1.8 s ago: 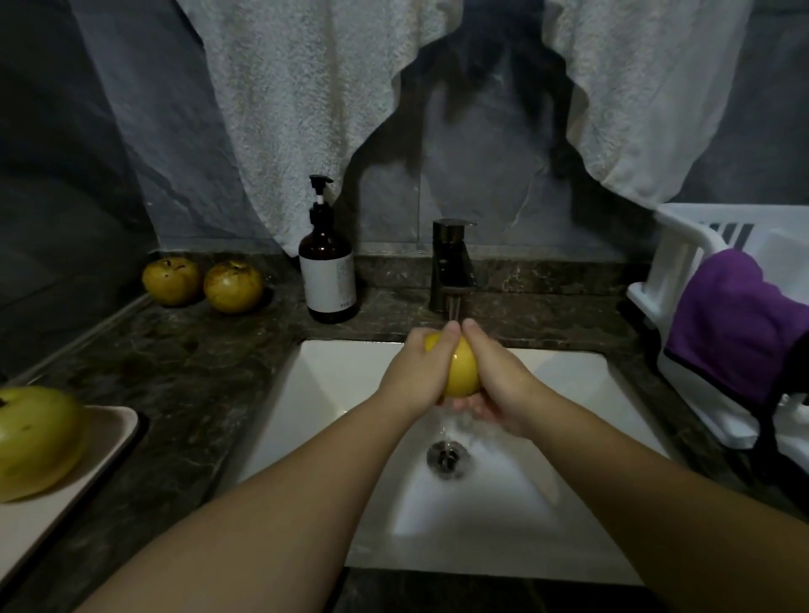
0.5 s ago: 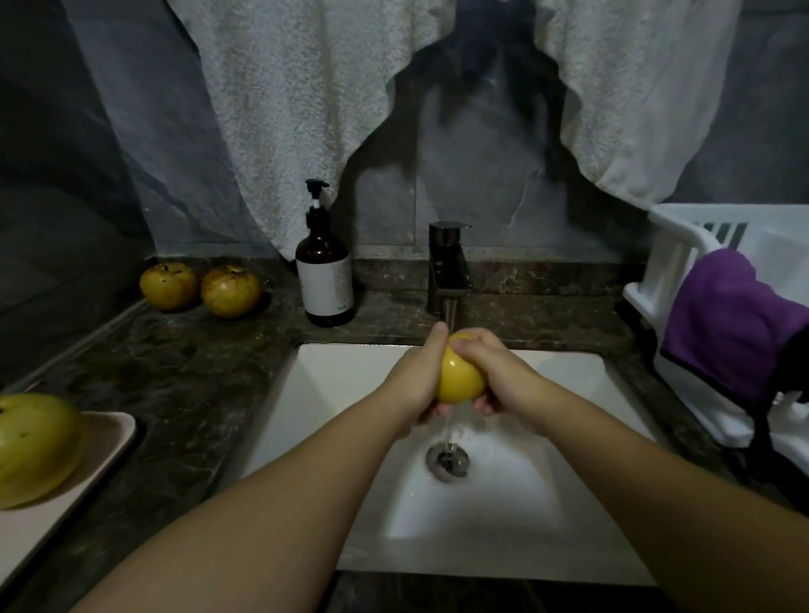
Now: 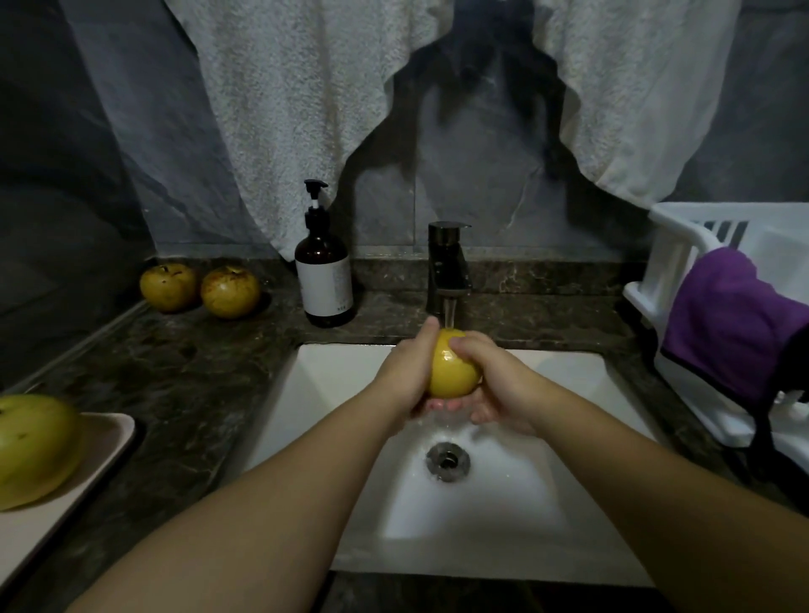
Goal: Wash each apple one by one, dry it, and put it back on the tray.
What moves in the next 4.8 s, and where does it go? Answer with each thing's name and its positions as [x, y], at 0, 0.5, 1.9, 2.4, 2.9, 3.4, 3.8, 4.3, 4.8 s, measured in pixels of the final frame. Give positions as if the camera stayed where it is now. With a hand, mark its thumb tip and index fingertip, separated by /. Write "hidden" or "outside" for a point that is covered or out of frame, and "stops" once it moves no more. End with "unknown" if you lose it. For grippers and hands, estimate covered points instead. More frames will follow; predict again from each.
yellow apple: [451, 364] [452, 366] [434, 362] [437, 365] [444, 365] [450, 366] [453, 363] [456, 368] [446, 363]
right hand: [451, 333]/[443, 355] [455, 325]/[449, 343] [449, 319]/[438, 338] [448, 314]/[438, 334] [440, 330]/[435, 331] [457, 328]/[448, 352] [452, 329]/[447, 334] [455, 327]/[451, 332] [454, 326]/[447, 355]

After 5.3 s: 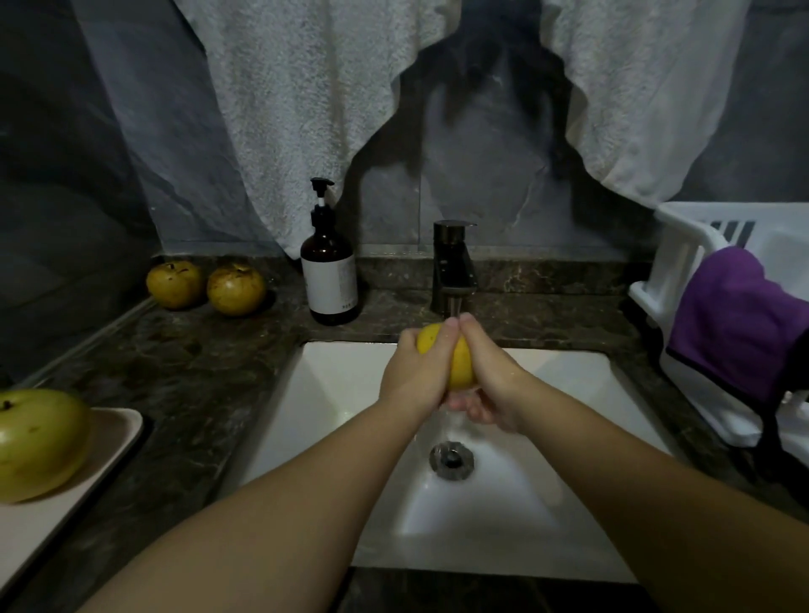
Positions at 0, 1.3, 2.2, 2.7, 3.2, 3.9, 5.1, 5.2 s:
left hand: [451, 313]/[439, 339] [441, 327]/[461, 345] [450, 322]/[461, 335] [447, 325]/[464, 353] [436, 317]/[445, 346] [449, 310]/[446, 329] [443, 310]/[440, 323] [443, 309]/[445, 327]
right hand: [459, 315]/[449, 347] [442, 339]/[456, 320] [446, 343]/[447, 314] [439, 337]/[452, 337] [462, 335]/[457, 347] [464, 309]/[457, 337] [462, 309]/[452, 333] [455, 312]/[455, 318]

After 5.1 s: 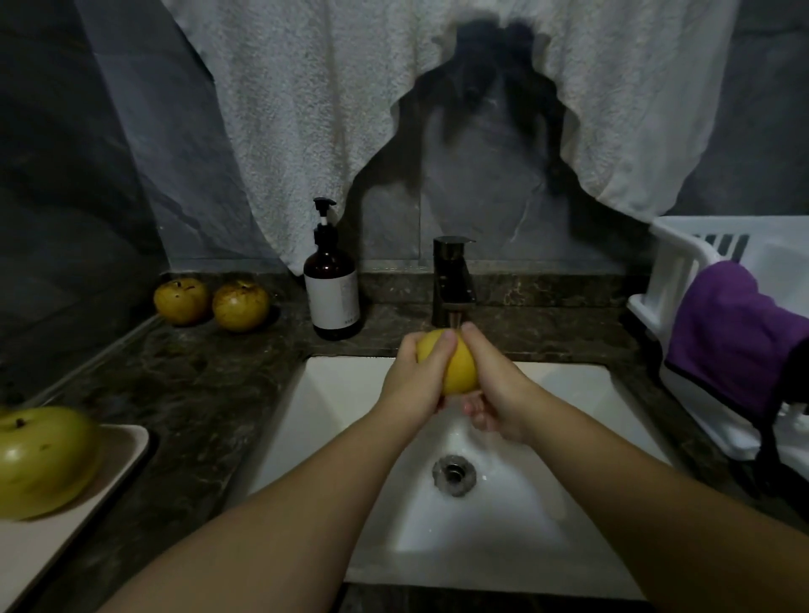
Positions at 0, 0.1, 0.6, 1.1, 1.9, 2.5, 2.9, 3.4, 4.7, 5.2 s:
yellow apple: [447, 361] [456, 361] [450, 362] [453, 356] [458, 386] [503, 362] [509, 354] [489, 380] [528, 333] [483, 361]
purple cloth with black trim: [738, 344] [738, 344] [738, 344] [738, 344] [738, 344] [738, 344] [738, 344] [738, 344] [690, 278] [490, 322]
left hand: [443, 325]/[440, 337] [443, 324]/[446, 342] [453, 327]/[448, 331] [460, 328]/[458, 346] [481, 374]/[437, 352] [445, 352]/[454, 373] [451, 351]/[462, 376] [493, 361]/[478, 372] [536, 310]/[510, 316] [468, 318]/[507, 341]
right hand: [462, 324]/[452, 347] [455, 327]/[455, 333] [457, 320]/[448, 343] [480, 298]/[481, 272] [478, 368]/[473, 329] [475, 389]/[508, 325] [479, 378]/[514, 320] [463, 411]/[485, 348] [710, 264]/[722, 252] [506, 327]/[489, 305]

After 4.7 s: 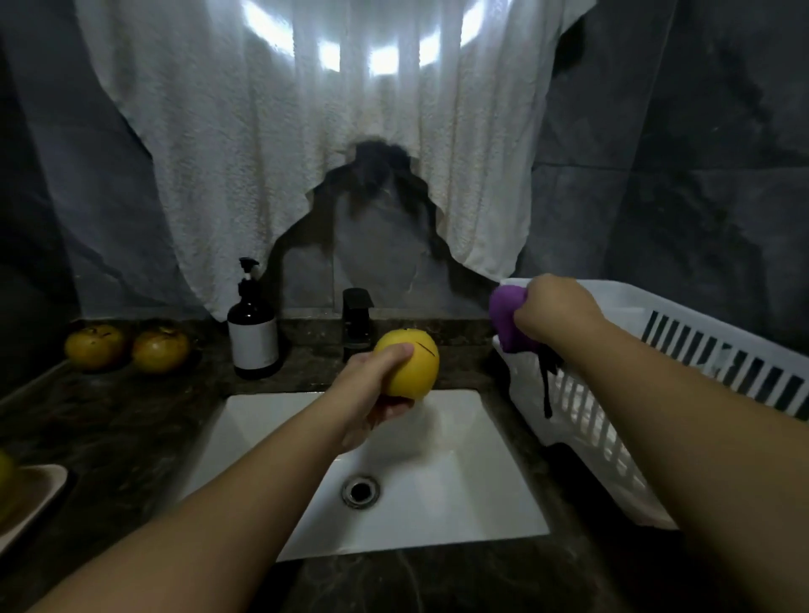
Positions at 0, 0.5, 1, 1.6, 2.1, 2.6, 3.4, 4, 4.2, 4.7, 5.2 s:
yellow apple: [406, 364] [376, 387] [379, 381] [367, 386] [374, 378] [372, 382] [377, 387] [386, 399] [378, 380] [359, 378] [362, 374]
purple cloth with black trim: [518, 322] [377, 356] [393, 350] [374, 362] [394, 354] [392, 359] [394, 363] [391, 369] [407, 375] [389, 384] [398, 385]
left hand: [408, 347]/[396, 352] [363, 354]/[396, 371] [364, 351]/[390, 362] [367, 355]/[392, 364] [342, 360]/[382, 373] [350, 357]/[386, 371] [376, 359]/[391, 371] [385, 368]/[408, 383] [375, 365]/[390, 367] [364, 357]/[391, 368] [374, 359]/[376, 364]
right hand: [520, 314]/[530, 305] [387, 359]/[374, 344] [399, 349]/[392, 327] [374, 369]/[377, 339] [402, 352]/[401, 331] [398, 355]/[402, 336] [402, 355]/[400, 339] [394, 360]/[392, 346] [416, 353]/[404, 357] [393, 363]/[393, 351] [402, 362]/[399, 353]

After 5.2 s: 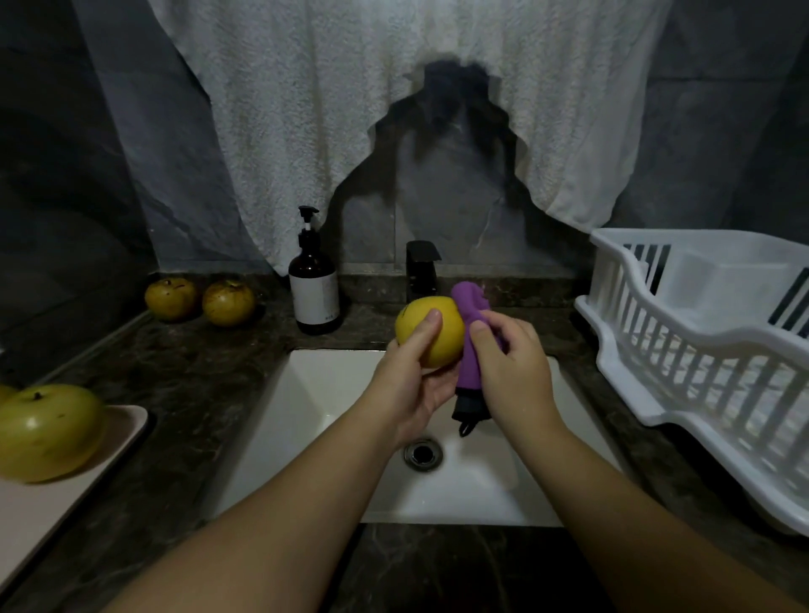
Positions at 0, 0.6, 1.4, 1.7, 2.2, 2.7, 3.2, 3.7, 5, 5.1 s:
yellow apple: [430, 332] [456, 342] [447, 333] [447, 337] [449, 338] [448, 347] [448, 350] [442, 345] [564, 265] [572, 261]
purple cloth with black trim: [471, 346] [485, 322] [478, 320] [480, 334] [479, 330] [464, 312] [469, 310] [458, 324] [626, 264] [636, 257]
left hand: [446, 316]/[444, 322] [476, 354]/[452, 322] [440, 318]/[462, 326] [436, 317]/[449, 325] [440, 319]/[452, 321] [424, 309]/[452, 327] [429, 307]/[465, 329] [415, 307]/[455, 326] [593, 238]/[591, 260] [605, 232]/[594, 260]
right hand: [476, 320]/[472, 311] [491, 309]/[482, 293] [475, 312]/[477, 293] [492, 311]/[485, 307] [488, 310]/[474, 298] [475, 311]/[464, 290] [479, 310]/[472, 292] [461, 320]/[457, 300] [608, 232]/[630, 192] [618, 223]/[634, 184]

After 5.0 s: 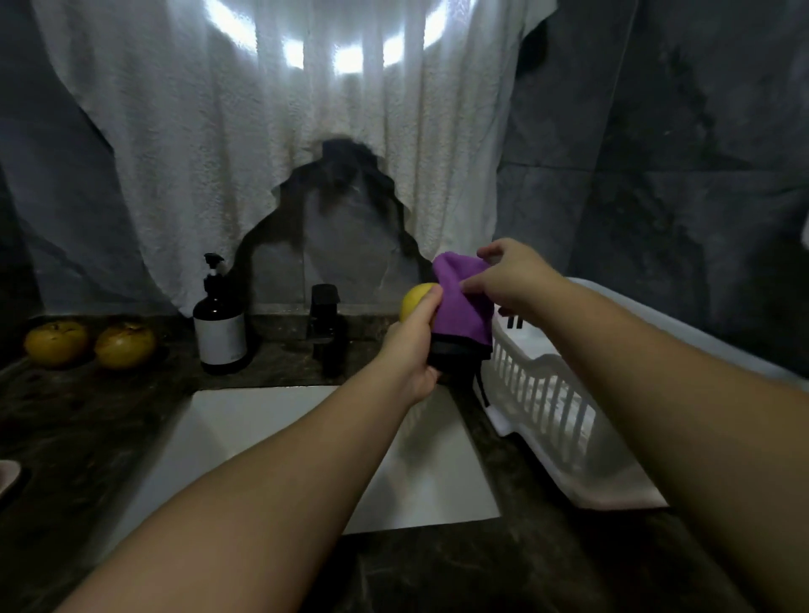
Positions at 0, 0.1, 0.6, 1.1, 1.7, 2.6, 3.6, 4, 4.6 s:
yellow apple: [423, 311] [430, 308] [415, 322] [426, 335] [371, 340] outside outside outside outside
purple cloth with black trim: [461, 311] [468, 306] [466, 302] [501, 350] [485, 369] hidden hidden hidden hidden
left hand: [446, 289]/[452, 304] [454, 284]/[455, 304] [435, 299]/[430, 318] [441, 310]/[422, 326] [375, 321]/[368, 334] outside outside outside [97, 291]/[101, 319]
right hand: [457, 285]/[475, 254] [464, 278]/[477, 248] [457, 267]/[459, 256] [530, 339]/[523, 326] [402, 299]/[401, 302] outside outside outside [99, 356]/[152, 313]

